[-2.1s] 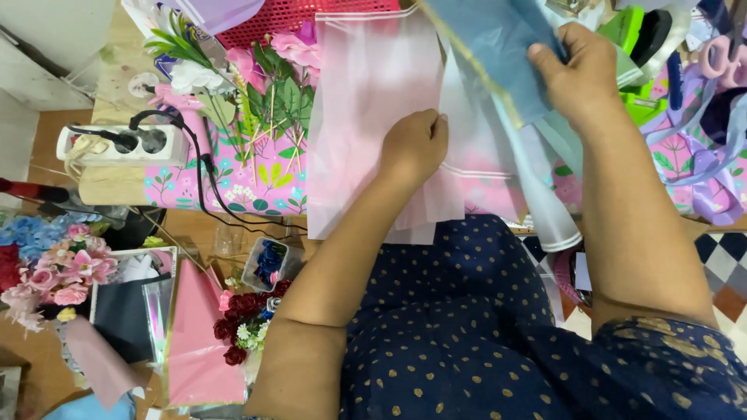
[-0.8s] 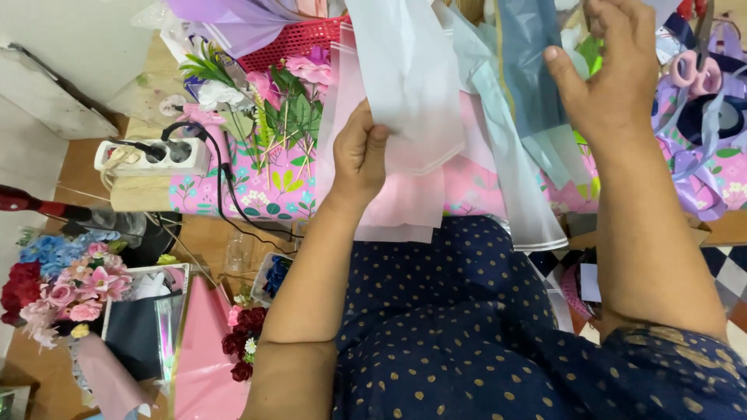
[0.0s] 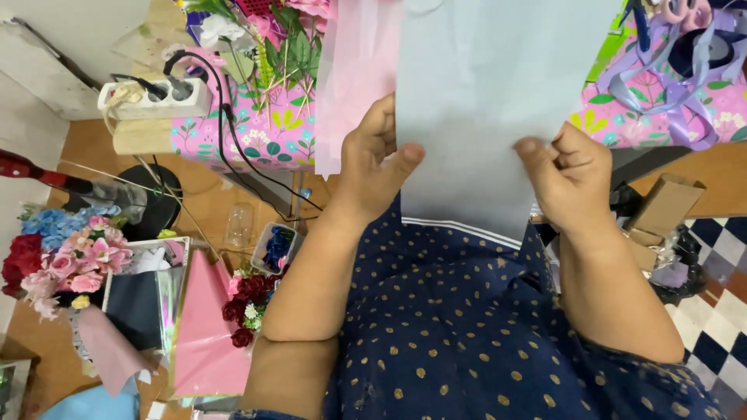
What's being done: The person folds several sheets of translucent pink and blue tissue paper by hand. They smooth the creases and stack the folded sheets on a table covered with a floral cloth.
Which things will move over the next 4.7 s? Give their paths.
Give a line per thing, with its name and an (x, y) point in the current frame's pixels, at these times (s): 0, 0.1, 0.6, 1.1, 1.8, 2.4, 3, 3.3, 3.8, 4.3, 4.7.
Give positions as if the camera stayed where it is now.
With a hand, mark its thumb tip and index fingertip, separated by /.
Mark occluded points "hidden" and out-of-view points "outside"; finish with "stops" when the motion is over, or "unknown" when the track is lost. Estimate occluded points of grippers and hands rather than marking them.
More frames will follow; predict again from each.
pale blue tissue sheet with white stripes: (484, 105) (461, 117) (506, 186) (480, 218) (367, 173) (402, 49) (395, 54) (394, 92) (392, 96) (391, 90) (393, 87)
left hand: (413, 140)/(413, 104) (411, 121)/(410, 142) (447, 176)/(429, 184) (439, 155)/(442, 162) (270, 99)/(281, 98) (413, 120)/(375, 67) (404, 126)/(367, 90) (405, 125)/(369, 93) (404, 124)/(369, 89) (403, 129)/(368, 97) (394, 149)/(363, 110)
right hand: (527, 140)/(535, 161) (508, 168)/(516, 169) (574, 134)/(568, 143) (563, 125)/(560, 138) (433, 219)/(437, 199) (430, 89)/(446, 52) (355, 98)/(361, 68) (355, 60)/(366, 36) (355, 58)/(371, 23) (382, 63)/(387, 39) (387, 36)/(398, 14)

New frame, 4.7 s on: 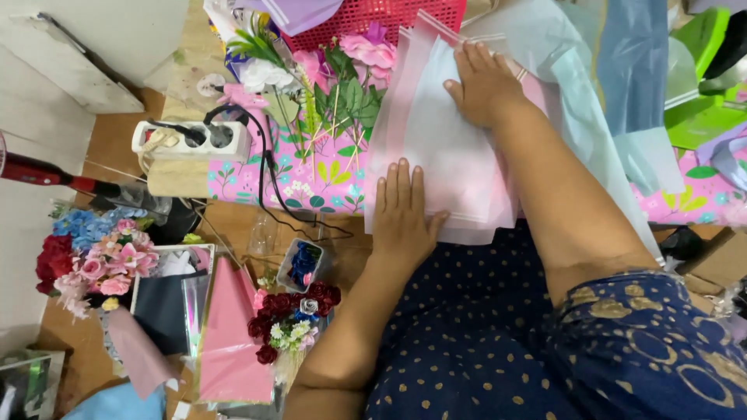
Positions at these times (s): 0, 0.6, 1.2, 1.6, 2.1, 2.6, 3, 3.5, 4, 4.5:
pale blue tissue sheet with white stripes: (449, 140) (447, 158) (456, 117) (451, 137) (446, 127) (442, 129) (445, 123) (444, 128) (437, 120) (409, 133)
dark blue sheet with gold border: (633, 56) (633, 56) (633, 56) (633, 56) (633, 56) (633, 56) (633, 56) (618, 32) (707, 42) (643, 88)
long crumpled light blue tissue sheet: (580, 111) (580, 111) (580, 111) (580, 111) (580, 111) (580, 111) (580, 111) (567, 92) (651, 90) (516, 62)
left hand: (449, 213)/(417, 169) (450, 214)/(416, 171) (451, 215)/(418, 173) (453, 214)/(418, 171) (453, 215)/(418, 171) (453, 216)/(417, 171) (452, 217)/(416, 173) (433, 190)/(415, 168) (434, 179)/(410, 171) (530, 207)/(507, 130)
right hand: (446, 80)/(457, 52) (406, 108)/(418, 72) (423, 173)/(429, 136) (444, 97)/(472, 63) (444, 149)/(446, 118) (435, 134)/(441, 102) (434, 146)/(434, 118) (582, 126)/(626, 96) (702, 93)/(699, 92) (646, 193)/(643, 191)

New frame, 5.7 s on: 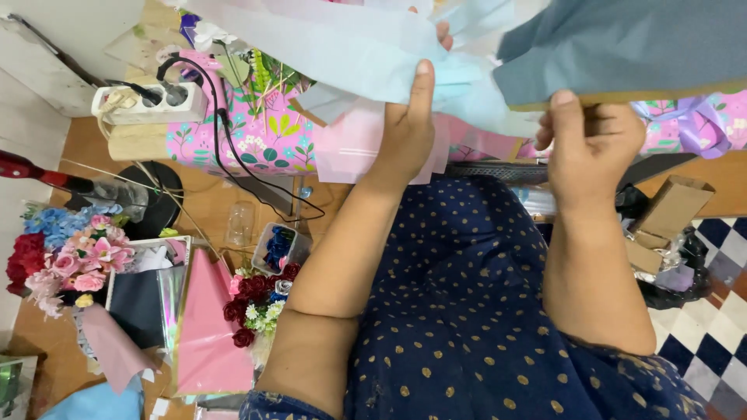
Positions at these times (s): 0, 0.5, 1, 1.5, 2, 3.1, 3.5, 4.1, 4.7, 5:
dark blue sheet with gold border: (630, 47) (740, 89) outside outside outside (655, 89) (616, 95) (572, 94) (621, 101) (614, 97)
long crumpled light blue tissue sheet: (362, 52) outside outside outside outside (509, 42) stops
left hand: (426, 67)/(421, 19) outside outside outside/(486, 6) (570, 14)/(548, 29) (573, 187)/(586, 157) (554, 178)/(570, 188) (543, 180)/(559, 155) (514, 164)/(514, 189) (500, 157)/(505, 182)
right hand: (564, 94)/(548, 122) outside outside (742, 141)/outside outside (603, 148)/(613, 147) (614, 157)/(620, 158) (618, 173)/(620, 172) stops

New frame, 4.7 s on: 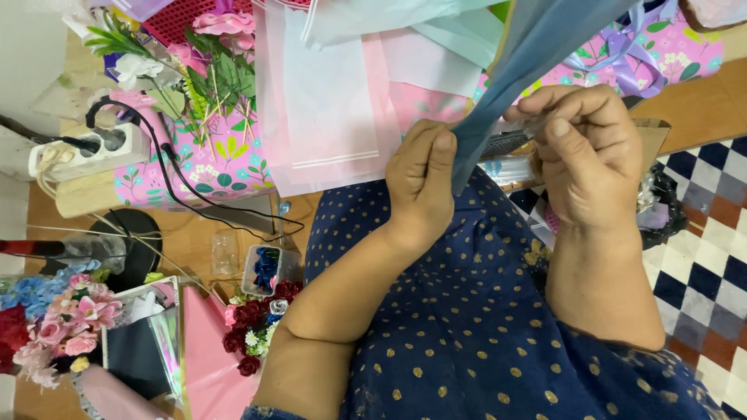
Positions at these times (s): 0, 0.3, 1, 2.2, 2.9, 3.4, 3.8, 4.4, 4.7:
dark blue sheet with gold border: (531, 52) (524, 50) (446, 64) (389, 48) (468, 51) (491, 47) (486, 61) (482, 67) (397, 50)
left hand: (445, 137)/(454, 162) (431, 133)/(444, 157) (453, 125)/(450, 152) (408, 116)/(404, 149) (461, 126)/(445, 158) (472, 140)/(462, 168) (451, 141)/(434, 170) (453, 142)/(432, 172) (416, 125)/(409, 160)
right hand: (556, 121)/(556, 122) (552, 122)/(554, 122) (532, 142)/(535, 139) (589, 89)/(584, 92) (559, 107)/(569, 98) (489, 138)/(494, 135) (545, 114)/(551, 122) (593, 94)/(595, 105) (717, 58)/(711, 70)

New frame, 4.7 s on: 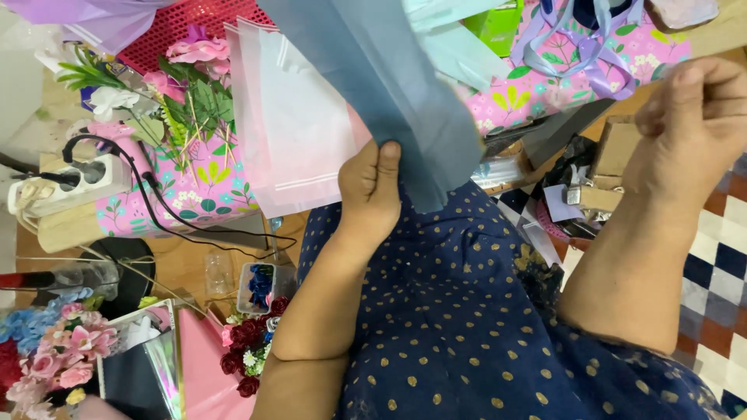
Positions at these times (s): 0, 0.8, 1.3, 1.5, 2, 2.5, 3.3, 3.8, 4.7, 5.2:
dark blue sheet with gold border: (368, 76) (358, 77) (404, 102) (408, 115) (450, 103) (406, 129) (409, 119) (410, 120) (396, 154) (418, 151)
left hand: (392, 148)/(388, 181) (368, 138)/(398, 146) (374, 143)/(394, 150) (340, 133)/(397, 131) (442, 168)/(449, 174) (404, 152)/(425, 171) (398, 153)/(418, 168) (404, 153)/(419, 169) (337, 151)/(353, 176) (374, 144)/(386, 162)
right hand: (680, 69)/(676, 79) (542, 117)/(564, 89) (470, 180)/(485, 145) (469, 169)/(464, 170) (443, 178)/(447, 177) (447, 174)/(444, 176) (459, 164)/(457, 175) (466, 158)/(466, 171) (645, 76)/(644, 82) (559, 90)/(560, 89)

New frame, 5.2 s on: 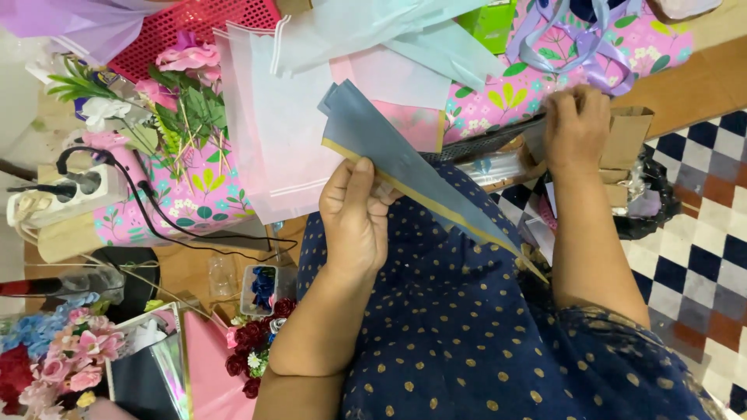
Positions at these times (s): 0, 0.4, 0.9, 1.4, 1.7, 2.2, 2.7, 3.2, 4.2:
dark blue sheet with gold border: (409, 169) (421, 152) (432, 131) (415, 124) (429, 140) (388, 145) (423, 172) (440, 221) (459, 171)
left hand: (363, 163)/(376, 181) (391, 156)/(404, 180) (429, 155)/(450, 175) (426, 162)/(449, 182) (409, 170)/(428, 182) (351, 157)/(364, 167) (359, 158)/(379, 140) (376, 149)/(389, 150) (383, 182)/(387, 189)
right hand: (556, 94)/(557, 93) (567, 114)/(581, 90) (446, 200)/(460, 172) (469, 176)/(472, 180) (502, 160)/(505, 169) (600, 85)/(600, 87) (552, 122)/(568, 99) (470, 204)/(435, 174) (519, 128)/(522, 115)

